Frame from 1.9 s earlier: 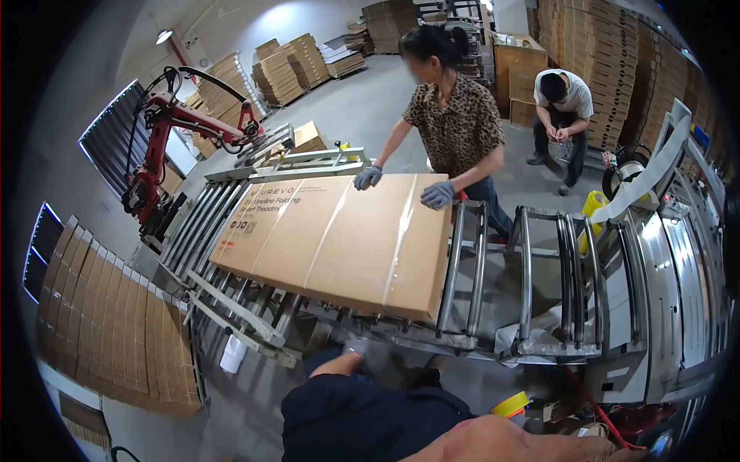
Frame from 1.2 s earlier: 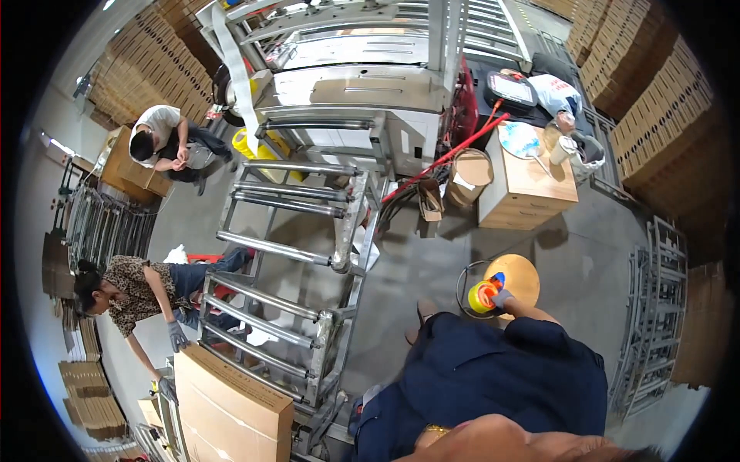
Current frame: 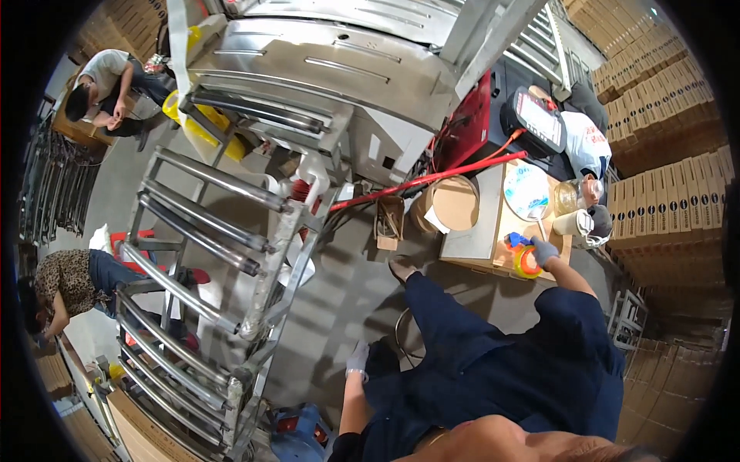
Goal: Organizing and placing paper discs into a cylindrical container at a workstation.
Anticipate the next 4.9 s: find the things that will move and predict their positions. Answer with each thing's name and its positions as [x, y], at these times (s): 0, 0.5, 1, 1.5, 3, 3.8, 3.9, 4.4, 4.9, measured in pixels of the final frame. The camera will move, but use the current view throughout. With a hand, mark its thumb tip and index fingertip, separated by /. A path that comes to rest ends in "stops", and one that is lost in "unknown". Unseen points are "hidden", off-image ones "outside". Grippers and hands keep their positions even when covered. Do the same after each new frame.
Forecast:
round brown paper disc: [454, 204] [454, 204] [447, 207] [436, 218] [442, 206] [445, 204] [444, 204] [435, 219] [431, 225]
white paper sheets: [436, 221] [436, 221] [427, 222] [425, 247] [461, 235] [469, 229] [469, 229] [454, 243] [451, 250]
left hand: [366, 349]/[363, 347] [368, 316]/[366, 315] [388, 346]/[386, 340] [387, 315]/[386, 309] [452, 217]/[446, 223] [457, 215]/[451, 218] [456, 216]/[450, 218] [439, 230]/[433, 230] [436, 238]/[428, 238]
right hand: [536, 250]/[535, 243] [534, 232]/[534, 218] [436, 228]/[432, 232] [438, 244]/[431, 240] [469, 196]/[470, 195] [466, 187]/[468, 186] [462, 188]/[463, 183] [444, 216]/[439, 214] [444, 219]/[433, 214]

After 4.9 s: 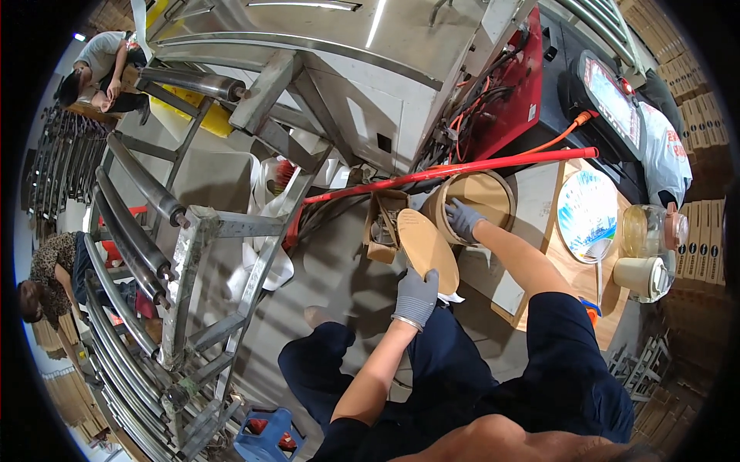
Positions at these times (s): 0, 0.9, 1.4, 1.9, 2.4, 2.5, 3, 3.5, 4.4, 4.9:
round brown paper disc: [427, 251] [432, 254] [435, 255] [422, 264] [434, 264] [425, 267] [398, 301] [392, 321] [419, 309] [350, 312]
white paper sheets: [451, 298] [450, 304] [453, 305] [441, 312] [448, 312] [440, 314] [401, 337] [397, 354] [412, 351] [356, 346]
round brown paper disc: [481, 201] [481, 201] [476, 208] [474, 209] [497, 214] [500, 218] [581, 195] [685, 226] [674, 314] [678, 261]
left hand: [432, 271]/[422, 266] [435, 276]/[424, 271] [437, 276]/[428, 271] [425, 286]/[416, 279] [437, 282]/[426, 277] [425, 287]/[415, 280] [380, 322]/[378, 306] [378, 344]/[371, 318] [388, 346]/[396, 330] [327, 347]/[330, 329]
right hand: [459, 231]/[446, 221] [450, 228]/[440, 217] [501, 186]/[505, 178] [497, 196]/[502, 191] [496, 183]/[499, 178] [496, 190]/[499, 182] [622, 227]/[610, 225] [675, 274]/[674, 265] [661, 342]/[659, 339] [674, 276]/[674, 272]

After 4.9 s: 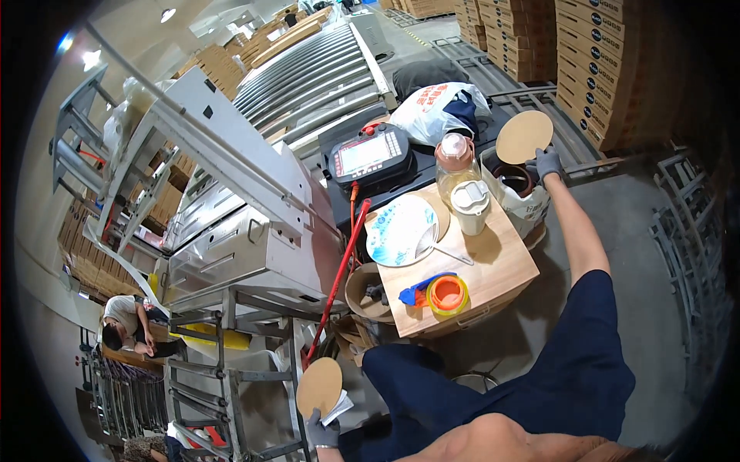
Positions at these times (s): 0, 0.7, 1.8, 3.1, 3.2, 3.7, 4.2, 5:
round brown paper disc: [319, 388] [325, 395] [338, 388] [336, 385] [335, 368] [322, 243] [312, 241] [319, 339]
white paper sheets: [338, 408] [346, 412] [357, 408] [358, 407] [356, 395] [334, 277] [308, 273] [306, 367]
round brown paper disc: [524, 137] [497, 129] [488, 135] [481, 134] stops
round brown paper disc: hidden [374, 124] [374, 124] [374, 124] [374, 124] [374, 124] [374, 124] [390, 129]
left hand: [314, 411]/[316, 403] [318, 414]/[324, 407] [333, 409]/[334, 401] [334, 407]/[335, 399] [333, 395]/[337, 387] [314, 262]/[317, 260] [297, 256]/[301, 261] [302, 346]/[306, 357]
right hand: [537, 147]/[537, 146] [511, 126]/[517, 117] [496, 142]/[501, 136] [498, 125]/[503, 119] [489, 113]/[494, 109] [407, 112]/[409, 106] [373, 122]/[377, 117] [369, 132]/[365, 132]

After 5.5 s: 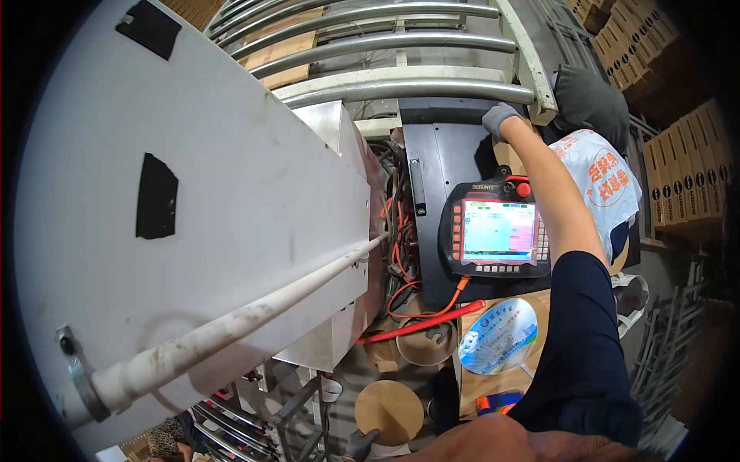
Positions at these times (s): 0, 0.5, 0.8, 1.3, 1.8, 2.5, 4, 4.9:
round brown paper disc: [388, 412] [393, 415] [388, 409] [401, 415] [390, 414] [392, 415] [406, 435] [398, 451]
white paper sheets: [391, 450] [393, 453] [387, 447] [389, 458] [373, 453] [372, 452] outside outside
round brown paper disc: [620, 254] [620, 254] [620, 254] [620, 254] [620, 254] [615, 246] [612, 208] [613, 205]
round brown paper disc: [515, 144] [485, 105] [557, 84] [620, 216] [601, 209] stops
left hand: [378, 430]/[376, 432] [371, 435]/[362, 431] [373, 436]/[366, 425] [384, 438]/[374, 426] [373, 432]/[362, 418] [379, 437]/[363, 436] [393, 455]/[385, 446] outside/[379, 456]
right hand: [498, 134]/[498, 129] [453, 118]/[452, 116] [618, 132]/[609, 117] [643, 247]/[641, 235] [631, 244]/[623, 247] [609, 262]/[620, 267] [645, 290]/[641, 292] [629, 233]/[627, 233]

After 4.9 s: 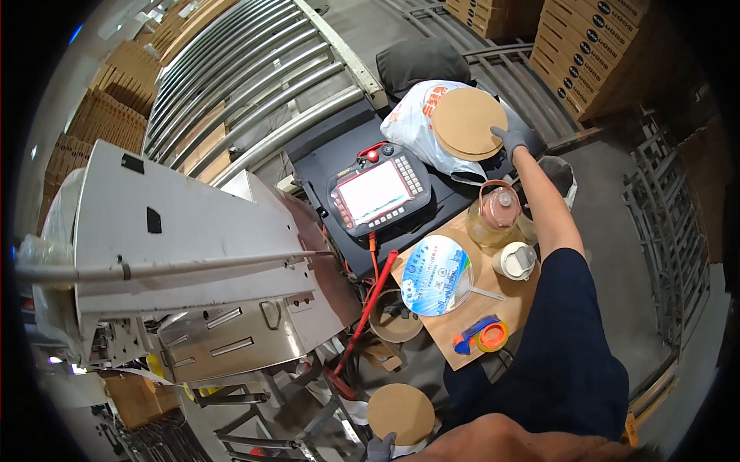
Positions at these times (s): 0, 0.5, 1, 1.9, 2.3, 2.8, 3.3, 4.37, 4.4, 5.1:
round brown paper disc: [400, 415] [408, 393] [404, 391] [397, 396] [396, 391] [398, 394] [388, 383] [371, 404] [373, 404] [432, 420]
white paper sheets: [408, 449] [409, 433] [405, 432] [401, 435] [400, 433] [405, 435] [413, 415] [404, 409] [406, 410] [458, 422]
round brown paper disc: [469, 120] [569, 174] [593, 196] [500, 131] [515, 128] [465, 122] stops
round brown paper disc: [467, 128] [563, 181] [540, 165] [498, 140] [515, 137] [465, 129] hidden hidden hidden hidden
left hand: [390, 432]/[388, 427] [398, 416]/[391, 416] [393, 414]/[389, 412] [385, 415]/[378, 412] [386, 414]/[384, 410] [389, 417]/[385, 415] [391, 408]/[392, 401] [386, 413]/[386, 404] [387, 413]/[387, 404] [443, 431]/[436, 423]
right hand: [489, 128]/[496, 131] [577, 208]/[578, 193] [604, 219]/[595, 215] [524, 138]/[529, 129] [539, 143]/[538, 140] [495, 138]/[495, 144] [566, 309]/[570, 311] [423, 403]/[422, 400] [423, 403]/[422, 400] [446, 401]/[438, 396]

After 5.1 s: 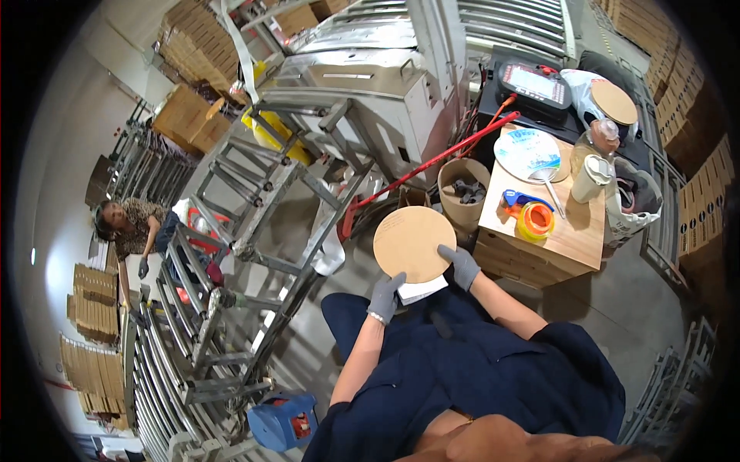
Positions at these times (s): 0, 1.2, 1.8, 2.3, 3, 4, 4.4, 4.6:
round brown paper disc: [414, 244] [445, 191] [460, 185] stops
white paper sheets: [422, 289] [373, 289] [380, 287] [382, 285] [378, 257] [400, 268] [400, 258] [392, 260]
left hand: [403, 276]/[405, 267] [369, 300]/[370, 290] [376, 297]/[377, 288] [379, 295]/[381, 286] [372, 269]/[373, 261] [390, 280]/[395, 281] [392, 288]/[397, 291] [382, 288]/[386, 288]
right hand: [442, 249]/[436, 246] [454, 219]/[456, 216] [466, 215]/[468, 216] [466, 214]/[469, 217] [454, 230]/[450, 236] [418, 270]/[419, 267] [416, 261]/[416, 256] [410, 263]/[411, 259]

